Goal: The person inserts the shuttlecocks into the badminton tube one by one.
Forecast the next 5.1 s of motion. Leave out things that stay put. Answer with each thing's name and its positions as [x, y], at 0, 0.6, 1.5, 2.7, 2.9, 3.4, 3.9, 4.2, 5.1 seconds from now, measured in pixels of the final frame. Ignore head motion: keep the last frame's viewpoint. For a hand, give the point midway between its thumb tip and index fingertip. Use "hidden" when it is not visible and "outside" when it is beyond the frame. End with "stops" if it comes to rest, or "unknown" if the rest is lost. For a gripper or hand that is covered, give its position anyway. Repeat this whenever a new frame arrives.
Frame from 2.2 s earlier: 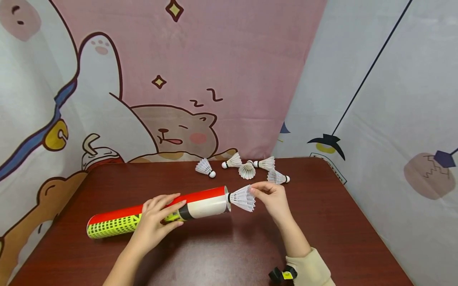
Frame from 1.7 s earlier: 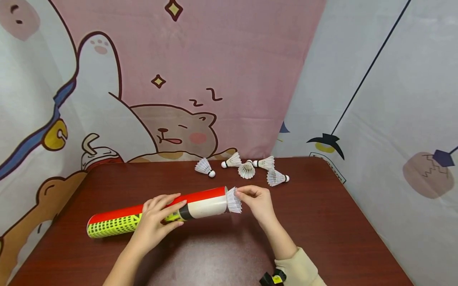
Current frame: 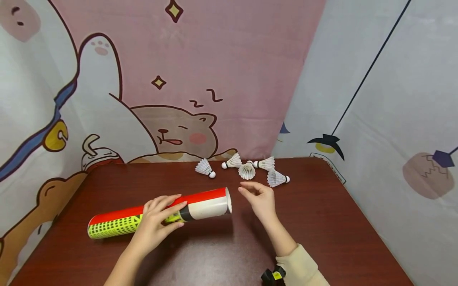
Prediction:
white plastic shuttlecock: [277, 178] [277, 178] [275, 178] [271, 188] [268, 189] [264, 188] [254, 192] [246, 197] [232, 203]
right hand: [245, 187] [271, 177] [279, 173] [280, 180] [277, 180] [271, 178] [264, 181] [256, 185] [237, 199]

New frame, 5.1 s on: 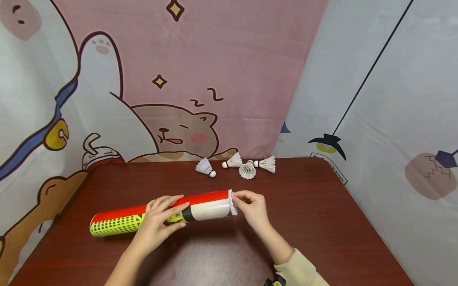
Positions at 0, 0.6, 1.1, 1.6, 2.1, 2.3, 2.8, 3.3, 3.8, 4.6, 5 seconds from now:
white feather shuttlecock: [248, 170] [248, 170] [248, 170] [248, 170] [248, 170] [247, 170] [248, 171] [249, 176] [251, 178] [244, 196] [235, 200]
right hand: [237, 199] [231, 201] [237, 192] [256, 176] [259, 170] [259, 170] [260, 169] [263, 172] [267, 173] [260, 187] [246, 190]

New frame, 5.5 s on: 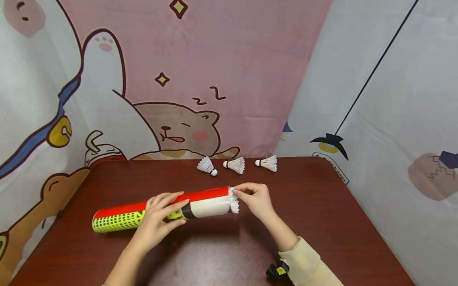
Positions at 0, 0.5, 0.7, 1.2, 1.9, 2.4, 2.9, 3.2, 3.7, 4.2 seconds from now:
white feather shuttlecock: [268, 163] [268, 163] [268, 163] [268, 163] [267, 163] [268, 166] [265, 167] [262, 170] [255, 187] [242, 197]
right hand: [238, 192] [233, 196] [235, 193] [258, 175] [280, 166] [280, 167] [279, 171] [278, 176] [273, 195] [258, 207]

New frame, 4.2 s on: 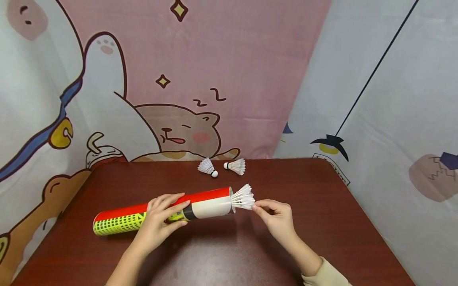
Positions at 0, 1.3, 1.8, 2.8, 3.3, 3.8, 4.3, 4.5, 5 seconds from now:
white feather shuttlecock: [236, 167] [236, 167] [236, 167] [235, 166] [235, 165] [236, 170] [238, 168] [242, 172] [249, 185]
right hand: [259, 208] [236, 208] [242, 192] [245, 172] [245, 170] [247, 172] [254, 173] [259, 177] [267, 192]

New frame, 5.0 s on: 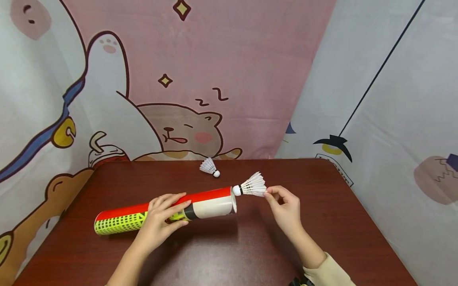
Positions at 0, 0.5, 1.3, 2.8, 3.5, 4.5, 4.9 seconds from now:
red and yellow shuttlecock tube: [165, 211] [165, 211] [165, 212] [164, 212] [154, 215] [142, 223] [143, 223]
white feather shuttlecock: [251, 186] [242, 197] [237, 201] hidden hidden hidden hidden
left hand: [196, 214] [195, 214] [195, 215] [195, 214] [182, 218] [170, 226] [170, 226]
right hand: [270, 193] [258, 206] [245, 210] [243, 207] [236, 175] [217, 161] [212, 162]

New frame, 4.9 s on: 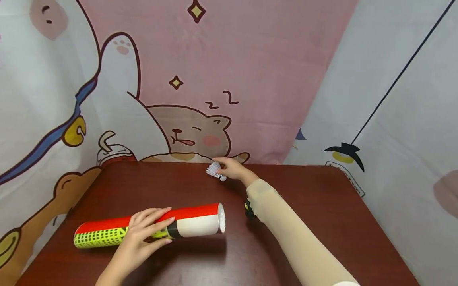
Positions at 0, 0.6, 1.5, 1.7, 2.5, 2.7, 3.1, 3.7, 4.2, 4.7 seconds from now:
red and yellow shuttlecock tube: [150, 226] [149, 227] [151, 226] [152, 226] [155, 224] [156, 223] [164, 219] [171, 218] stops
white plastic shuttlecock: [215, 171] [217, 178] [232, 188] [235, 188] [248, 188] [252, 192] [255, 203] [251, 210] [248, 214] [245, 214]
left hand: [177, 231] [176, 232] [180, 231] [181, 230] [184, 227] [186, 226] [193, 223] [202, 224] stops
right hand: [220, 166] [222, 171] [241, 185] [244, 187] [263, 192] [267, 197] [269, 210] [263, 218] [253, 221] [248, 222]

